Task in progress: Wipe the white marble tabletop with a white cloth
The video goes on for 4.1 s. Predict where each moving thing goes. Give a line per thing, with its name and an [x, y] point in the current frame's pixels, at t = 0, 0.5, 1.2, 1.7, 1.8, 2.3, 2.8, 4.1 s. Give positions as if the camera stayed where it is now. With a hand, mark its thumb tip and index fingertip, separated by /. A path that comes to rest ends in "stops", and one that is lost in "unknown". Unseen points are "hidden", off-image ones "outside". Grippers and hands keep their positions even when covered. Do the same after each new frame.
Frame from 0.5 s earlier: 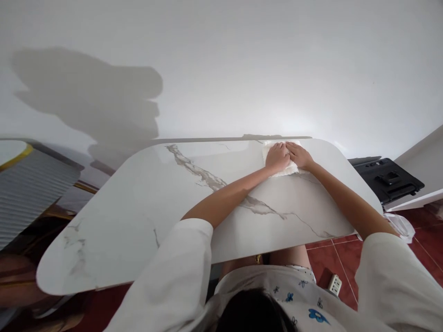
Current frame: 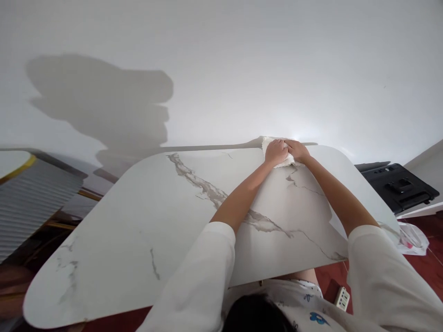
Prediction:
white cloth: [279, 152] [284, 168] [309, 229] [289, 171] [286, 165] [282, 153] [286, 172] [309, 170]
left hand: [284, 146]/[287, 147] [287, 165]/[289, 158] [312, 224]/[310, 201] [294, 167]/[295, 159] [292, 161]/[293, 155] [288, 147]/[290, 146] [290, 169]/[291, 161] [315, 163]/[314, 156]
right hand: [287, 146]/[281, 144] [290, 163]/[283, 154] [315, 219]/[304, 199] [295, 165]/[288, 155] [293, 159]/[286, 151] [289, 146]/[283, 142] [292, 167]/[285, 157] [317, 161]/[309, 153]

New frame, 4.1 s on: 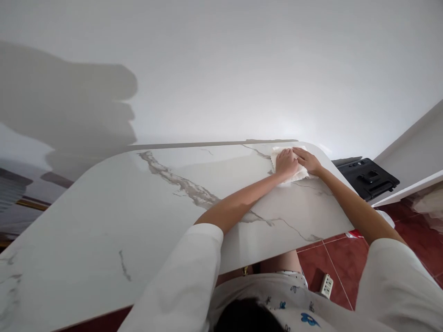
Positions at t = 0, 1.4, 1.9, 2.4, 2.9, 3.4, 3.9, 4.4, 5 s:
white cloth: [290, 165] [306, 215] [316, 194] [293, 157] [290, 151] [297, 170] [327, 214] [324, 173] [291, 149]
left hand: [294, 158]/[294, 152] [312, 210]/[308, 188] [325, 187]/[317, 174] [297, 150]/[299, 145] [295, 146]/[296, 140] [303, 165]/[304, 158] [337, 208]/[332, 190] [332, 166]/[331, 159] [295, 144]/[298, 141]
right hand: [296, 157]/[289, 150] [312, 205]/[302, 189] [322, 183]/[314, 173] [300, 150]/[293, 144] [297, 146]/[291, 140] [305, 164]/[297, 155] [336, 204]/[326, 189] [331, 166]/[324, 159] [298, 144]/[294, 140]

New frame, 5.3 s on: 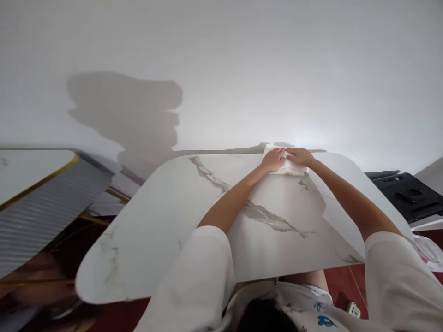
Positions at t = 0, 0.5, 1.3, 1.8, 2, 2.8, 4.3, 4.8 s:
white cloth: [285, 160] [218, 162] [164, 211] [164, 246] [182, 206] [207, 162] [228, 190] [227, 161]
left hand: [283, 156]/[285, 151] [216, 154]/[220, 154] [156, 202]/[168, 184] [164, 229]/[174, 207] [184, 194]/[190, 182] [204, 152]/[209, 149] [223, 180]/[225, 169] [224, 154]/[227, 149]
right hand: [287, 156]/[284, 150] [218, 157]/[220, 153] [158, 207]/[167, 187] [168, 237]/[173, 212] [185, 199]/[188, 184] [206, 155]/[208, 150] [227, 183]/[226, 171] [227, 156]/[226, 152]

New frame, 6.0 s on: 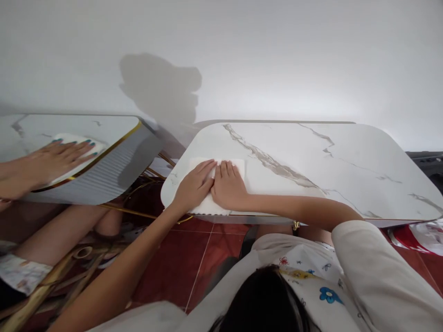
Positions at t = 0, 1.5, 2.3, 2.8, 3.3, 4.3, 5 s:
white cloth: [215, 186] [249, 128] [241, 168] [259, 200] [266, 151] [263, 130] [259, 193]
left hand: [211, 176]/[219, 161] [251, 119]/[255, 123] [238, 159]/[242, 150] [254, 192]/[261, 172] [262, 140]/[268, 136] [261, 123]/[267, 121] [258, 183]/[263, 168]
right hand: [212, 182]/[218, 163] [254, 121]/[253, 122] [241, 164]/[242, 150] [260, 196]/[257, 176] [267, 143]/[266, 134] [265, 125]/[265, 120] [261, 187]/[260, 168]

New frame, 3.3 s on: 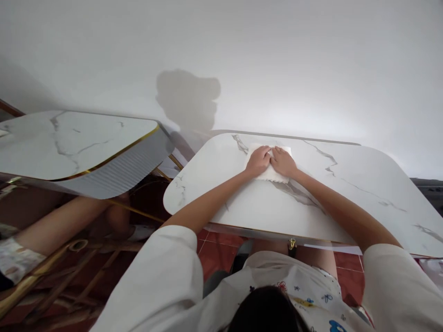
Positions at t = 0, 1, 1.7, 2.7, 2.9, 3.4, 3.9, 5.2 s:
white cloth: [270, 164] [270, 144] [258, 206] [282, 152] [282, 144] [281, 143] [282, 163] [294, 147]
left hand: [267, 154]/[274, 150] [268, 137]/[274, 135] [258, 196]/[265, 181] [282, 146]/[287, 141] [283, 138]/[287, 136] [283, 137]/[287, 137] [282, 156]/[287, 151] [294, 141]/[299, 137]
right hand: [271, 157]/[272, 148] [272, 139]/[273, 135] [261, 200]/[262, 181] [286, 148]/[284, 140] [285, 140]/[284, 136] [286, 138]/[284, 135] [284, 159]/[285, 150] [297, 142]/[296, 137]

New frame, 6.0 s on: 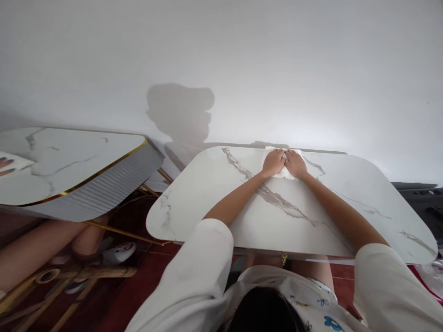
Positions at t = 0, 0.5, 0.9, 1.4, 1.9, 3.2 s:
white cloth: [283, 163] [281, 220] [309, 227] [300, 175] [294, 154] [297, 231]
left hand: [282, 156]/[287, 154] [280, 212]/[286, 194] [310, 219]/[314, 197] [300, 168]/[306, 163] [297, 147]/[300, 150] [300, 224]/[300, 201]
right hand: [286, 159]/[284, 152] [287, 212]/[284, 194] [317, 217]/[310, 199] [304, 170]/[300, 161] [299, 149]/[295, 148] [302, 224]/[297, 201]

